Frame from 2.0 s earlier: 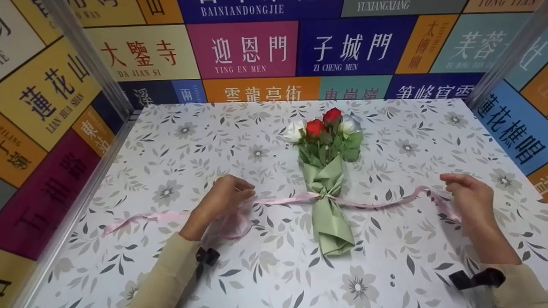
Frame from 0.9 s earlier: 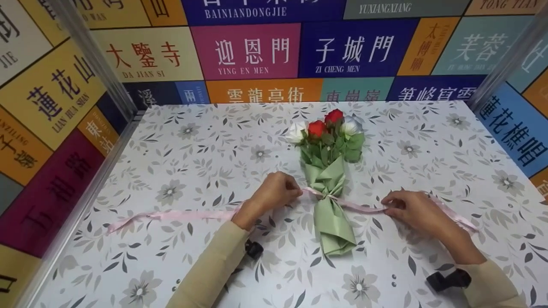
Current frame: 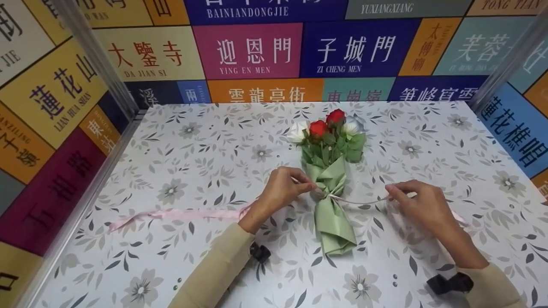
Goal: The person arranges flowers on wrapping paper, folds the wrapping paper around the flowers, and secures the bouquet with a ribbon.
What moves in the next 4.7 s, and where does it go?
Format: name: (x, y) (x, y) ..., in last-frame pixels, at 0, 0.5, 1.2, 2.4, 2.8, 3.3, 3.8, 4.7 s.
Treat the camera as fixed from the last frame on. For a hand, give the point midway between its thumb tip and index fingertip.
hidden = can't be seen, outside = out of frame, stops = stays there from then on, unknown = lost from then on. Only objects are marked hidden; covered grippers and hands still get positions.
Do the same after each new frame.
pink satin ribbon: (328, 195) (330, 195) (327, 195) (328, 195) (327, 195) (317, 195) stops
left hand: (319, 182) (319, 187) (315, 186) (314, 185) (314, 188) (316, 191) (315, 190) (301, 188)
right hand: (394, 184) (403, 157) (386, 147) (375, 141) (348, 129) (325, 141) (320, 159) (340, 196)

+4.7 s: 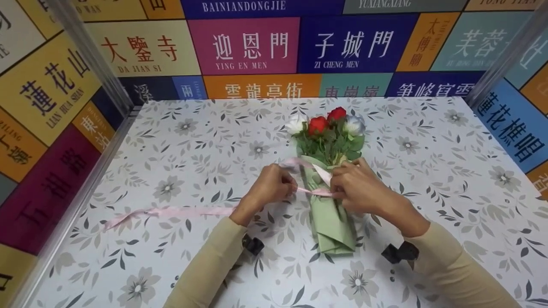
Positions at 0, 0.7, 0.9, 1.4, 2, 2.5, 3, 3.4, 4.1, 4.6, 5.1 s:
pink satin ribbon: (315, 192) (312, 189) (312, 189) (308, 188) (299, 179) (299, 184) (299, 184) (297, 184) (298, 189) (300, 191) (303, 187)
rose bouquet in green wrapping paper: (327, 175) (325, 173) (325, 172) (320, 172) (319, 172) (319, 172) (318, 171) stops
left hand: (299, 185) (277, 180) (280, 176) (297, 166) (301, 164) (295, 161) (290, 160) stops
right hand: (338, 192) (355, 190) (354, 190) (342, 186) (304, 191) (278, 189) (271, 191) (270, 194) (315, 193) (317, 199) (346, 174)

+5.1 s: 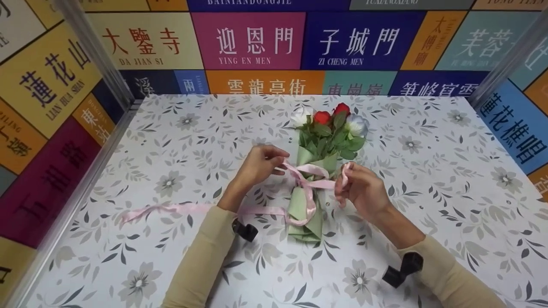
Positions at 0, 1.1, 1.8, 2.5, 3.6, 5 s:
pink satin ribbon: (306, 184) (290, 179) (295, 180) (301, 185) (301, 178) hidden
left hand: (291, 154) (292, 156) (290, 167) (297, 176) (297, 167) unknown
right hand: (350, 172) (279, 203) (341, 176) (351, 166) (308, 170) unknown

